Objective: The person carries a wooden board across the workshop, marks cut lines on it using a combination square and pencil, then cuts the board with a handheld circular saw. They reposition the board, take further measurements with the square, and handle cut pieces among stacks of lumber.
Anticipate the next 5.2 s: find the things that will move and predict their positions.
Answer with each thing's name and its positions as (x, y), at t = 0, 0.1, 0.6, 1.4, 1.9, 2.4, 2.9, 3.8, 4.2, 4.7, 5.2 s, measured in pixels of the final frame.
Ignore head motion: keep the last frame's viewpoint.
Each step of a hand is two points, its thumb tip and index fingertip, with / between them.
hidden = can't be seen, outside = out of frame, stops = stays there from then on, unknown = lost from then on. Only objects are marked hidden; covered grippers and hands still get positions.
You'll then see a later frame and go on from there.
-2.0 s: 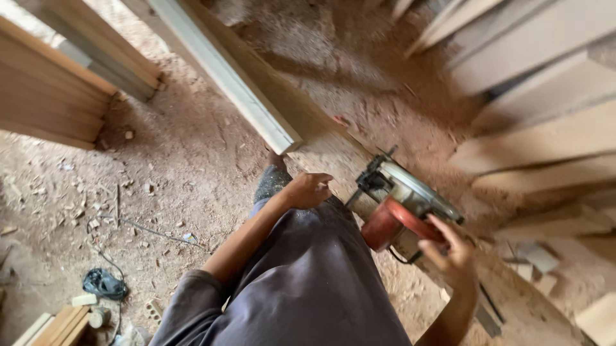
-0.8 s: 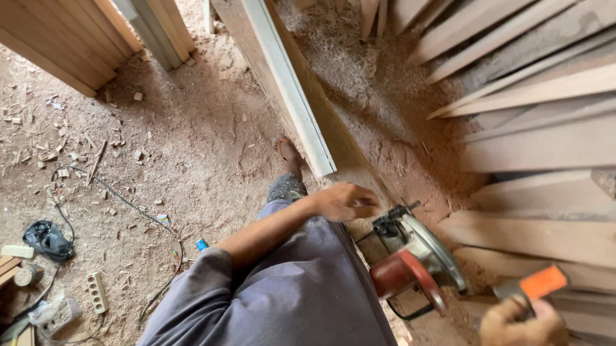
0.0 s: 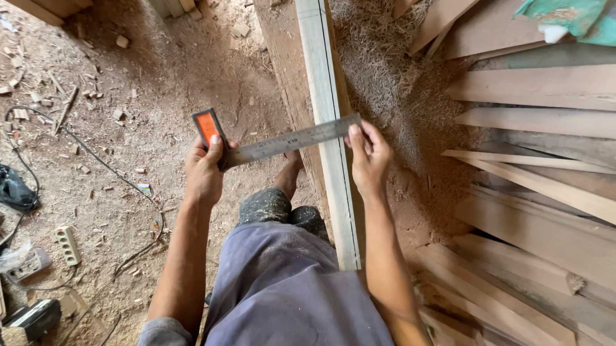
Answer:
steel try square with orange handle: (260, 150) (253, 125) (243, 67) (253, 57) (255, 55) (257, 60) (262, 62) (260, 56) (258, 52) stops
left hand: (215, 136)/(222, 138) (210, 122)/(217, 125) (198, 97)/(200, 99) (203, 92)/(205, 94) (203, 89)/(204, 92) (200, 90)/(199, 92) (195, 88)/(195, 88) (201, 85)/(202, 89) (204, 83)/(203, 87) (204, 84)/(205, 90) (206, 85)/(208, 90)
right hand: (354, 131)/(351, 123) (346, 111)/(349, 102) (331, 89)/(336, 79) (333, 88)/(338, 76) (333, 89)/(336, 79) (329, 91)/(342, 86) (327, 83)/(336, 85) (329, 87)/(337, 89) (329, 86)/(336, 80) (333, 84)/(338, 78) (335, 85)/(338, 79)

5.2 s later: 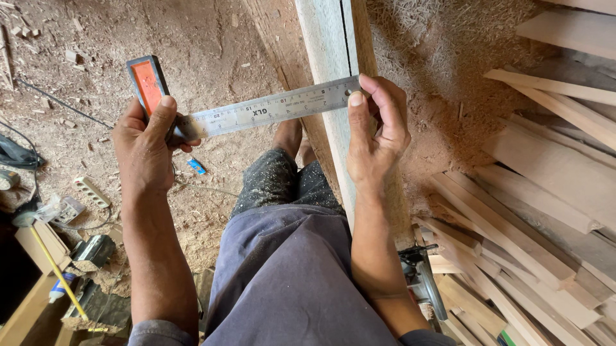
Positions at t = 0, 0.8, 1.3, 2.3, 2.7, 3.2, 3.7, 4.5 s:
steel try square with orange handle: (231, 117) (229, 116) (282, 229) outside (431, 345) (438, 331) (423, 332) outside
pale wooden board with marked cut line: (335, 77) (335, 77) (335, 77) (335, 77) (335, 77) (335, 77) (348, 148) outside
left hand: (166, 99)/(171, 103) (165, 99)/(169, 100) (270, 218)/(273, 186) (347, 271)/(350, 254) (338, 268)/(340, 249) (347, 67)/(301, 14) (382, 139)/(287, 33) outside
right hand: (357, 99)/(362, 82) (359, 95)/(361, 73) (334, 255)/(352, 230) outside (431, 345)/(437, 338) (440, 326)/(448, 317) (430, 339)/(437, 324) outside

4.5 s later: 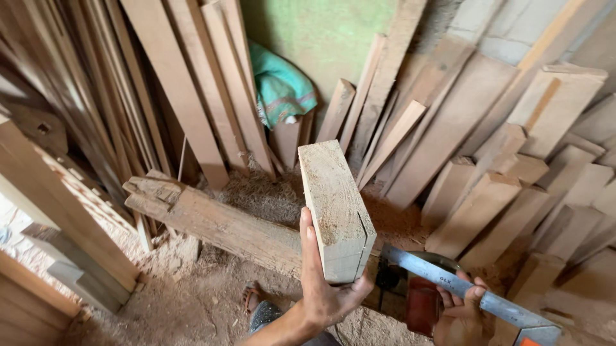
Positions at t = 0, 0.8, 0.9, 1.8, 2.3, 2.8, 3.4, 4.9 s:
steel try square with orange handle: (484, 299) (595, 245) (589, 241) (597, 230) (592, 227) (584, 222) (584, 221) (580, 224)
pale wooden board with marked cut line: (337, 226) (344, 244) (343, 243) (346, 245) (346, 246) (348, 245) stops
left hand: (357, 265)/(303, 235) (369, 256)/(370, 212) (370, 254)/(371, 210) (373, 255)/(374, 212) (375, 255)/(374, 215) (375, 251)/(376, 211) (381, 245)/(381, 208) (382, 245)/(385, 208)
right hand: (482, 289)/(479, 279) (611, 242)/(612, 230) (609, 239)/(610, 225) outside (613, 226)/(610, 206) (599, 223)/(597, 207) (597, 220)/(605, 200) (589, 225)/(589, 209)

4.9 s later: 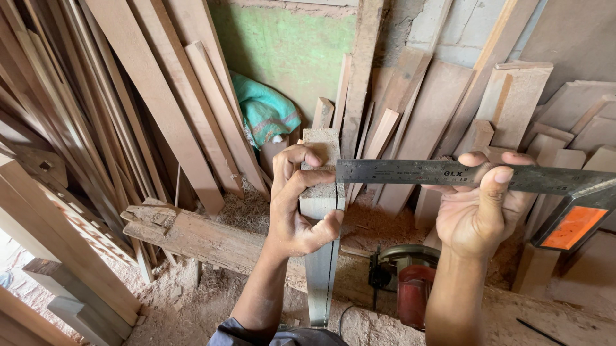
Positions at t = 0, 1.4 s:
steel try square with orange handle: (498, 177) (453, 243)
pale wooden board with marked cut line: (321, 229) (329, 201)
left hand: (335, 215)/(331, 181) (338, 131)/(323, 135)
right hand: (503, 176)/(502, 163) (425, 231)/(438, 219)

